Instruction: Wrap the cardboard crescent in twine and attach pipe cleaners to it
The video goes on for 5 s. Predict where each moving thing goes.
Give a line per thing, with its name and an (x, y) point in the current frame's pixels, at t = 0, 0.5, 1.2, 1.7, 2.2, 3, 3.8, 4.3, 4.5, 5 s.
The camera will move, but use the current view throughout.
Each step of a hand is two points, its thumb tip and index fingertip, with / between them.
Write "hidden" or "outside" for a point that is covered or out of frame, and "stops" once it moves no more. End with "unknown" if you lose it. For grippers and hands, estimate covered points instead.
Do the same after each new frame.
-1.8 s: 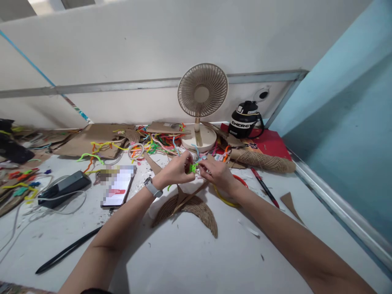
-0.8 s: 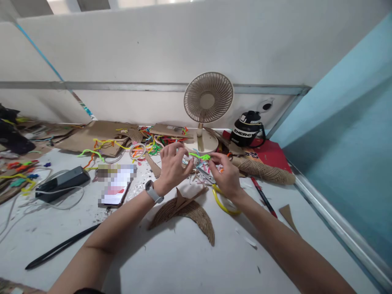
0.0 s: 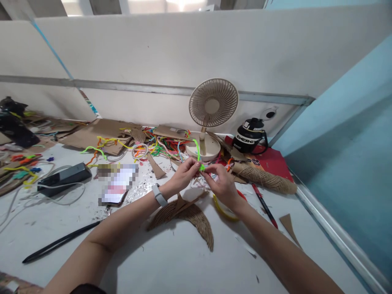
left hand: (203, 162)/(197, 168) (202, 162)/(196, 169) (201, 163)/(195, 169) (202, 167)/(196, 171) (200, 168)/(194, 172) (195, 172)/(198, 168) (194, 178)/(200, 172) (193, 177)/(199, 172) (193, 176)/(199, 173) (195, 174)/(200, 171)
right hand: (203, 173)/(205, 170) (202, 171)/(201, 176) (202, 175)/(198, 175) (200, 176)/(199, 178) (201, 177)/(202, 182) (198, 174)/(198, 176) (198, 179)/(196, 180) stops

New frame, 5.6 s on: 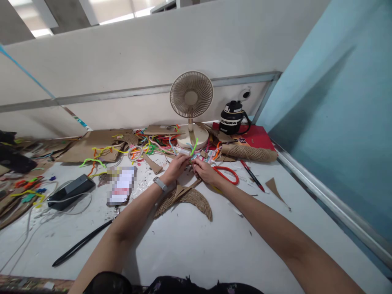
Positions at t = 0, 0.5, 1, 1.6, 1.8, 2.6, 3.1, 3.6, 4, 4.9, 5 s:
neon green pipe cleaner: (193, 151) (190, 155) (192, 157) (191, 156) (191, 155) (190, 155) (191, 155) (190, 158) (193, 155) (193, 161) (193, 161)
left hand: (189, 160)/(193, 158) (186, 154)/(186, 153) (191, 160)/(189, 162) (187, 153)/(186, 162) (190, 158)/(186, 164) (189, 157)/(187, 164) (191, 161)/(189, 165) (186, 168)/(185, 171) (188, 162)/(185, 164) (189, 166)/(187, 164) (188, 166)/(187, 164)

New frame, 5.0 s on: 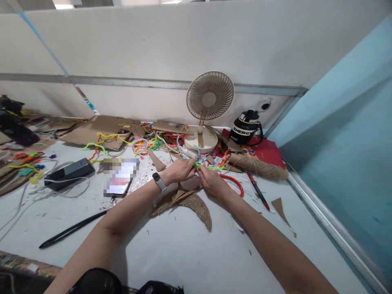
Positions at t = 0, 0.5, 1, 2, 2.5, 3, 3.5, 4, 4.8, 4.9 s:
left hand: (194, 169)/(192, 167) (193, 169)/(192, 170) (198, 161)/(193, 170) (198, 159)/(193, 167) (199, 158)/(194, 166) (199, 159)/(193, 167) (199, 162)/(195, 168) (198, 158)/(194, 165) (196, 171)/(198, 167) (195, 172)/(197, 168)
right hand: (198, 172)/(196, 173) (200, 172)/(196, 171) (199, 170)/(196, 170) (201, 165)/(200, 163) (201, 167)/(197, 160) (201, 165)/(198, 162) (203, 164)/(199, 165) (203, 166)/(202, 161) (202, 169)/(197, 167) (203, 169)/(196, 168)

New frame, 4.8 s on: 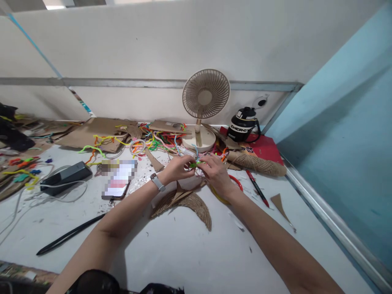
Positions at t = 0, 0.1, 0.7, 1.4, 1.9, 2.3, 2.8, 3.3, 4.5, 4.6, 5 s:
neon green pipe cleaner: (194, 164) (195, 164) (196, 164) (196, 162) (196, 165) (196, 164) (199, 165) (197, 163) (202, 172) (201, 171) (199, 163)
left hand: (194, 170)/(196, 166) (193, 171)/(195, 167) (194, 171)/(193, 166) (197, 159)/(192, 165) (197, 161)/(191, 168) (199, 160)/(191, 167) (199, 161)/(193, 168) (201, 159)/(193, 166) (199, 161)/(193, 167) (199, 161)/(193, 167) (202, 162)/(193, 168)

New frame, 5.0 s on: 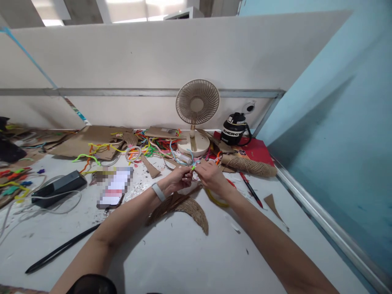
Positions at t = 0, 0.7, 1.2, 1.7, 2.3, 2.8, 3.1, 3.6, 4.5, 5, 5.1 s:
neon green pipe cleaner: (194, 167) (185, 152) (187, 147) (179, 144) (175, 142) (176, 144) (178, 146) (178, 146) (181, 149) stops
scissors with yellow and red handles: (215, 191) (215, 191) (210, 181) (207, 175) (210, 168) (206, 163) (205, 165) (206, 164) (203, 166) stops
left hand: (197, 167)/(188, 172) (184, 153)/(181, 156) (181, 153)/(180, 152) (179, 155)/(178, 153) (173, 151)/(174, 148) (175, 153)/(176, 150) (176, 155)/(177, 152) (175, 151)/(178, 158) (180, 152)/(179, 160) (181, 155)/(179, 162) (181, 156)/(180, 162)
right hand: (197, 171)/(195, 173) (211, 176)/(213, 172) (220, 190)/(220, 183) (215, 181)/(218, 178) (215, 180)/(215, 175) (207, 174)/(210, 166) (205, 173)/(211, 168) (205, 171)/(211, 167) (203, 179)/(206, 166) (199, 175)/(205, 166) (199, 174)/(205, 166)

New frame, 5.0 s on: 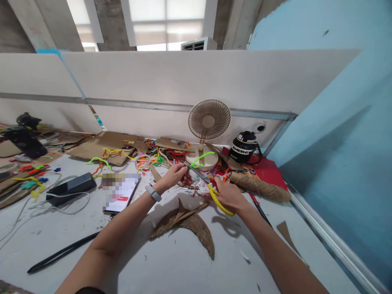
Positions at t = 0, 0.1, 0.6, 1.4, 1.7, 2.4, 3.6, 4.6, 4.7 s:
neon green pipe cleaner: (191, 165) (191, 165) (186, 165) (206, 180) (207, 182) (207, 181) (207, 180) (205, 179) (203, 180)
scissors with yellow and red handles: (209, 183) (210, 183) (214, 181) (234, 198) stops
left hand: (191, 169)/(188, 175) (190, 169)/(188, 176) (189, 167)/(186, 174) (205, 181)/(204, 191) (207, 184)/(203, 194) (210, 187)/(206, 196) (207, 182)/(203, 190) (204, 178)/(201, 187) (203, 177)/(200, 188)
right hand: (207, 190)/(213, 182) (207, 190)/(213, 182) (213, 185)/(219, 182) (213, 179)/(210, 190) (210, 181)/(211, 192) (207, 181)/(211, 191) (213, 179)/(213, 190) (206, 188)/(202, 188) (206, 190)/(202, 189)

